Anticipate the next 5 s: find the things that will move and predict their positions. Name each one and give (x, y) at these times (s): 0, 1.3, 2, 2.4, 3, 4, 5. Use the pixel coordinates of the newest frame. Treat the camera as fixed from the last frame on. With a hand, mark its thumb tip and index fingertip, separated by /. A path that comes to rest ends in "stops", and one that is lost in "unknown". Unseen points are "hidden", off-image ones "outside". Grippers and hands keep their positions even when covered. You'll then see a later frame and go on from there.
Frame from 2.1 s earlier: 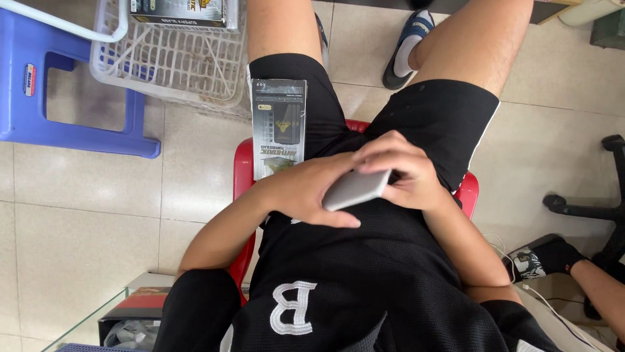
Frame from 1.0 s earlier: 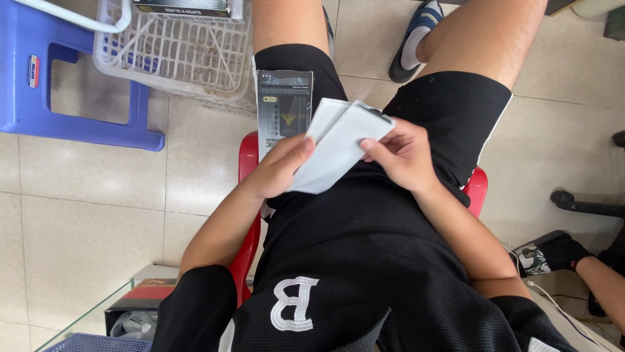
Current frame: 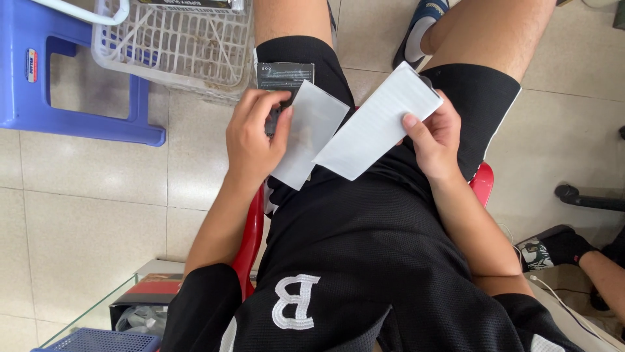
white protective sleeve: (379, 122) (353, 188) (322, 141) (338, 165) (312, 167) (337, 199) (328, 201)
white protective sleeve: (309, 135) (312, 115) stops
black glass screen protector: hidden (387, 173) (440, 158) (422, 161) (367, 151) (333, 142) (334, 140)
left hand: (293, 111)/(288, 97) (335, 227)/(375, 175) (309, 165)/(365, 136) (331, 163)/(365, 175) (312, 177)/(347, 176) (289, 139)/(371, 138) (297, 125)/(357, 144)
right hand: (405, 117)/(409, 107) (405, 170)/(410, 162) outside/(605, 33) (489, 23)/(428, 110) (420, 58)/(327, 108) (347, 95)/(340, 49) (358, 180)/(318, 118)

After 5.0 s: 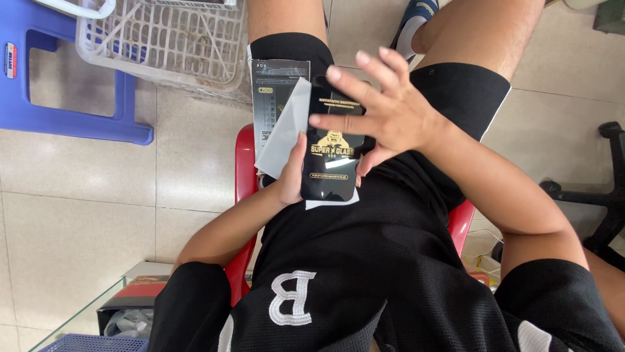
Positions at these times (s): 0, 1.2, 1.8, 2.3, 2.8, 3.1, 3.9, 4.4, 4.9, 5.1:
white protective sleeve: (327, 202) (348, 154) (353, 156) (352, 161) (358, 164) (342, 157) (406, 120) (400, 97) (437, 134) (440, 137)
white protective sleeve: (286, 132) (286, 132) (286, 132) (286, 132) (286, 132) (286, 132) (306, 130) (268, 105) (327, 130) (317, 131)
black glass screen protector: (333, 143) (448, 163) (416, 147) (387, 143) (379, 153) hidden hidden hidden hidden hidden
left hand: (296, 127)/(354, 147) (333, 156)/(326, 125) (342, 159)/(340, 143) (340, 156)/(337, 144) (356, 171)/(353, 157) (344, 162)/(343, 153) (319, 149)/(282, 108) (272, 107)/(274, 96) (311, 125)/(324, 108) (298, 135)/(316, 116)
right hand: (357, 182)/(317, 121) (510, 168)/(551, 145) (437, 143)/(468, 122) (395, 152)/(433, 133) (405, 170)/(416, 142) (364, 167)/(359, 146) (447, 94)/(450, 76) (456, 66)/(459, 41) (481, 131)/(490, 108) (478, 143)/(496, 112)

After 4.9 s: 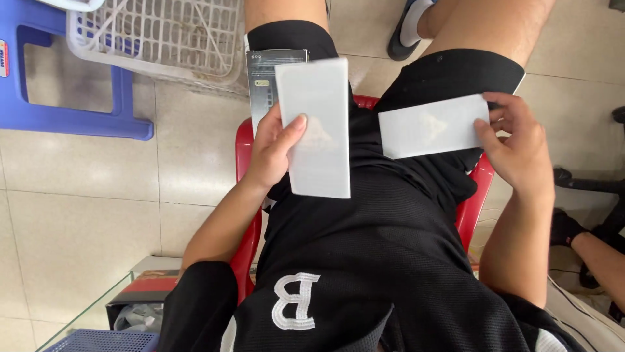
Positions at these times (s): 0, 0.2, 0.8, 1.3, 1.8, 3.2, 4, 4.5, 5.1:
white protective sleeve: (435, 126) (438, 129) (467, 139) stops
white protective sleeve: (316, 128) (303, 130) (301, 136) (307, 178) (338, 196) (320, 199) (311, 194) (321, 206) (329, 156)
black glass screen protector: hidden hidden hidden hidden (345, 195) (329, 123) (318, 115) (341, 141) (374, 147)
left hand: (301, 120)/(314, 102) (288, 132)/(306, 111) (297, 154)/(304, 125) (328, 205)/(345, 162) (354, 223)/(375, 178) (290, 127)/(361, 122) (274, 112)/(323, 111) (298, 126)/(360, 141) (328, 144)/(359, 143)
right hand: (481, 122)/(489, 97) (477, 134)/(496, 101) (398, 136)/(394, 113) (373, 162)/(358, 131) (369, 199)/(362, 184) (367, 133)/(359, 81) (322, 213)/(287, 177) (374, 191)/(329, 112) (394, 135)/(391, 97)

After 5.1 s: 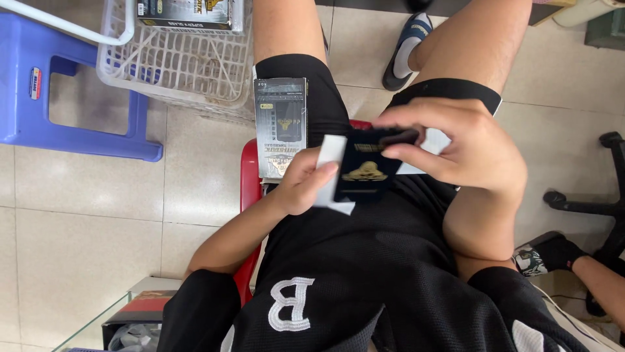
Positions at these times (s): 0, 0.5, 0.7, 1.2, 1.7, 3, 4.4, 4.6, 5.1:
silver screen protector box: (281, 128) (281, 128) (281, 128) (281, 128) (281, 128) (283, 127) (328, 133) (332, 136) (342, 139)
white protective sleeve: (330, 174) (354, 167) (351, 166) (357, 165) (352, 172) (391, 134) (415, 142) (417, 145) (403, 131)
black glass screen protector: (369, 164) (487, 152) (455, 160) (427, 145) (387, 162) hidden hidden hidden hidden
left hand: (329, 163)/(358, 163) (341, 164)/(344, 157) (338, 164)/(341, 156) (350, 169)/(350, 156) (347, 169)/(345, 157) (269, 136)/(316, 125) (345, 163)/(332, 113) (346, 167)/(337, 117) (349, 167)/(347, 110)
right hand: (387, 154)/(383, 121) (604, 144)/(593, 122) (545, 154)/(571, 137) (470, 137)/(520, 118) (405, 171)/(422, 157) (432, 129)/(446, 115) (459, 154)/(476, 129) (462, 158)/(484, 125) (428, 148)/(471, 106)

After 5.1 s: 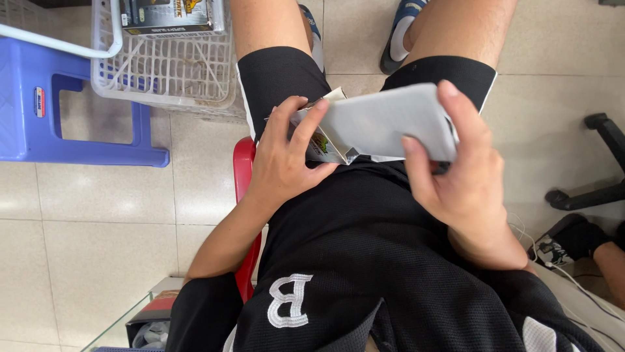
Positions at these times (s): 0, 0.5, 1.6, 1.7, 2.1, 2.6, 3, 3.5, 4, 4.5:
silver screen protector box: (320, 137) (333, 133) (290, 145) stops
white protective sleeve: (386, 158) (386, 158) (359, 161) (346, 191) (332, 194) (328, 190) (329, 190) (331, 173) (316, 181) (272, 167)
white protective sleeve: (381, 123) (339, 134) hidden hidden hidden hidden hidden hidden hidden hidden
black glass screen protector: hidden hidden hidden hidden hidden (342, 170) (361, 166) (414, 118) (354, 178) (290, 139)
left hand: (338, 163)/(324, 106) (336, 161)/(315, 103) (325, 155)/(314, 102) (331, 195)/(354, 137) (317, 206)/(362, 188) (310, 209)/(357, 179) (313, 206)/(358, 186) (322, 196)/(363, 168) (314, 192)/(376, 161) (248, 140)/(319, 117)
right hand: (410, 139)/(445, 91) (383, 174)/(385, 105) (393, 142)/(404, 134) (370, 161)/(379, 151) (340, 166)/(351, 154) (355, 181)/(365, 169) (356, 179)/(373, 162) (502, 83)/(516, 81) (376, 127)/(382, 118) (308, 233)/(286, 210)

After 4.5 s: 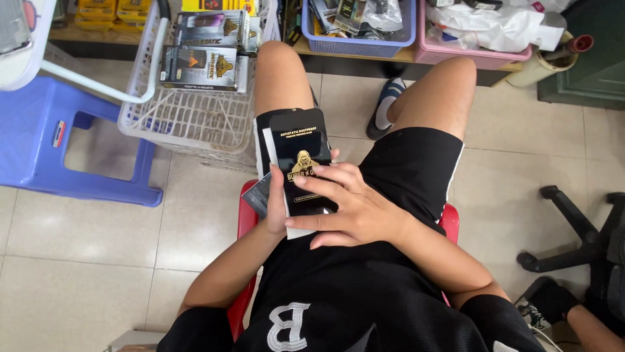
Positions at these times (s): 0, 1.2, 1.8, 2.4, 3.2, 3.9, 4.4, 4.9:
silver screen protector box: (258, 194) (258, 194) (258, 194) (258, 194) (258, 194) (258, 194) (258, 194) (308, 172)
white protective sleeve: (283, 191) (318, 207) (327, 186) (334, 195) (337, 195) (332, 188) (334, 190) (375, 127)
black glass screen protector: (305, 164) (343, 190) (408, 167) (403, 166) (382, 173) (348, 174) hidden hidden
left hand: (268, 163)/(328, 151) (312, 191)/(361, 195) (320, 186)/(321, 179) (325, 189)/(324, 180) (331, 192)/(332, 182) (333, 185)/(328, 178) (330, 183)/(329, 175) (328, 185)/(316, 138)
right hand: (314, 248)/(297, 224) (356, 174)/(342, 126) (453, 158)/(454, 150) (450, 161)/(454, 154) (424, 161)/(440, 147) (358, 186)/(366, 170) (345, 201)/(346, 183) (408, 123)/(416, 117)

